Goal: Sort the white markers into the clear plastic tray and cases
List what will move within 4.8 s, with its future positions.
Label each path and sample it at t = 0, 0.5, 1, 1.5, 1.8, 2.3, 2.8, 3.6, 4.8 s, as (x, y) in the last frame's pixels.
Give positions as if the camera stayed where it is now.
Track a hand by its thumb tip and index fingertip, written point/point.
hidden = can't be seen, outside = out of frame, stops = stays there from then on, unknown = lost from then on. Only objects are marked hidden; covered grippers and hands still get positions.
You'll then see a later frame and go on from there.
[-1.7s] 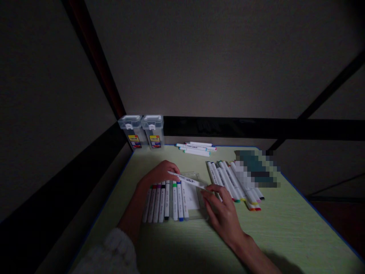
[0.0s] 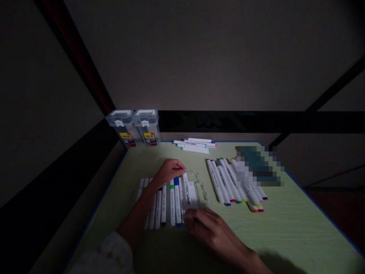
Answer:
white marker with pale green cap: (187, 193) (187, 196) (188, 196) (187, 196) (187, 196) (187, 197) (188, 192) (203, 180) (211, 178)
right hand: (191, 227)/(185, 225) (188, 229)/(183, 217) (191, 230)/(184, 218) (190, 231)/(184, 219) (190, 230)/(183, 219) (190, 229)/(184, 218) (189, 226)/(182, 215) (204, 208)/(197, 198) (217, 203)/(209, 188)

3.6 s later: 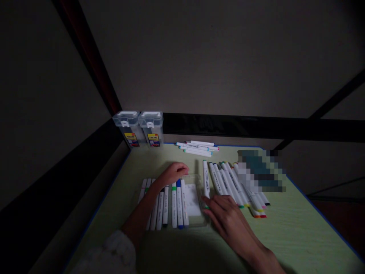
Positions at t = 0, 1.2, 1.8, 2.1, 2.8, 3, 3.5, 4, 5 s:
white marker with pale green cap: (206, 183) (214, 181) (213, 182) stops
left hand: (187, 171)/(189, 173) (188, 172)/(189, 173) (188, 172)/(189, 174) (188, 174)/(190, 174) (189, 175)/(191, 175) (189, 175)/(191, 172) (186, 157)/(189, 149) (189, 157)/(191, 153) (187, 160)/(187, 160)
right hand: (207, 211)/(199, 200) (220, 206)/(211, 191) (220, 206)/(211, 192) (219, 205)/(211, 191) (213, 207)/(209, 197) (213, 205)/(211, 197) (213, 206)/(210, 196) (214, 205)/(211, 195) (214, 206)/(209, 198)

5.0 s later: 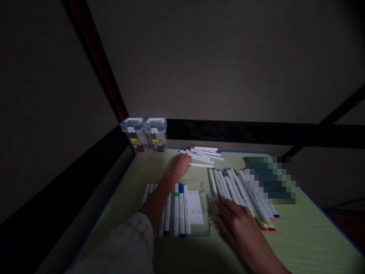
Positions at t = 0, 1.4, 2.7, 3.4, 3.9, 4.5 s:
white marker with green cap: (201, 165) (199, 170) (227, 186) (204, 200) (201, 206) (194, 207)
left hand: (190, 165)/(191, 165) (190, 179)/(192, 172) (219, 212)/(220, 185) (208, 175)/(212, 169) (203, 180)/(203, 179) (192, 183)/(193, 183)
right hand: (218, 215)/(213, 206) (217, 215)/(213, 206) (215, 217)/(212, 190) (208, 228)/(198, 209) (205, 234)/(193, 213) (200, 231)/(189, 218)

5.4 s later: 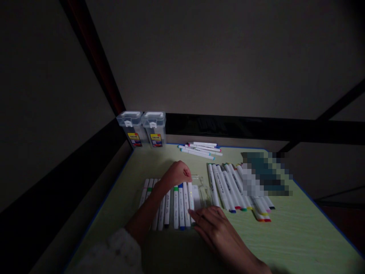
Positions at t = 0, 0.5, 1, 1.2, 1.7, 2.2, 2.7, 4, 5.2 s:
left hand: (190, 181)/(191, 180) (189, 182)/(191, 182) (189, 183)/(189, 181) (189, 184)/(189, 181) (188, 184)/(189, 182) (188, 184)/(189, 183) (189, 184)/(190, 182) (181, 175)/(185, 178) (179, 174)/(182, 177)

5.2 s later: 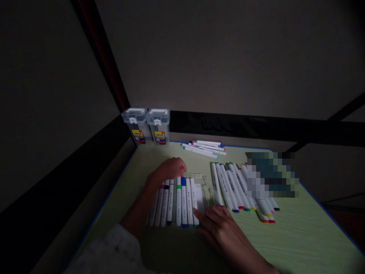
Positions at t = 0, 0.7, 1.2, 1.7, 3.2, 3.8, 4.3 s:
white marker with green cap: (194, 201) (195, 201) (194, 201) (194, 199) (194, 189) stops
clear plastic marker tray: (178, 201) (178, 201) (178, 201) (177, 198) (178, 187) stops
right hand: (201, 227)/(192, 212) (201, 227)/(193, 212) (201, 226)/(193, 212) (199, 224)/(192, 210) (199, 212)/(193, 197) (202, 211)/(193, 197) (203, 212)/(194, 197)

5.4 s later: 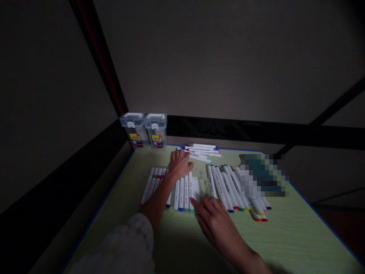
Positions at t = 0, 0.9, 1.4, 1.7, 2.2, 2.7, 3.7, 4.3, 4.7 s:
white marker with light blue cap: (198, 158) (198, 158) (197, 161) (196, 161) (196, 161) (197, 160) (199, 171) (197, 176) (198, 182)
left hand: (192, 163)/(190, 155) (191, 163)/(190, 154) (191, 163)/(190, 157) (189, 163)/(190, 161) (189, 163)/(190, 160) (187, 162)/(189, 159) (185, 169)/(189, 168) (184, 173)/(188, 171) (185, 176)/(189, 174)
right hand: (199, 214)/(190, 200) (199, 216)/(191, 200) (199, 216)/(191, 200) (199, 216)/(190, 200) (200, 216)/(191, 201) (199, 216)/(190, 200) (199, 216)/(190, 201) (208, 213)/(198, 203) (214, 211)/(204, 197)

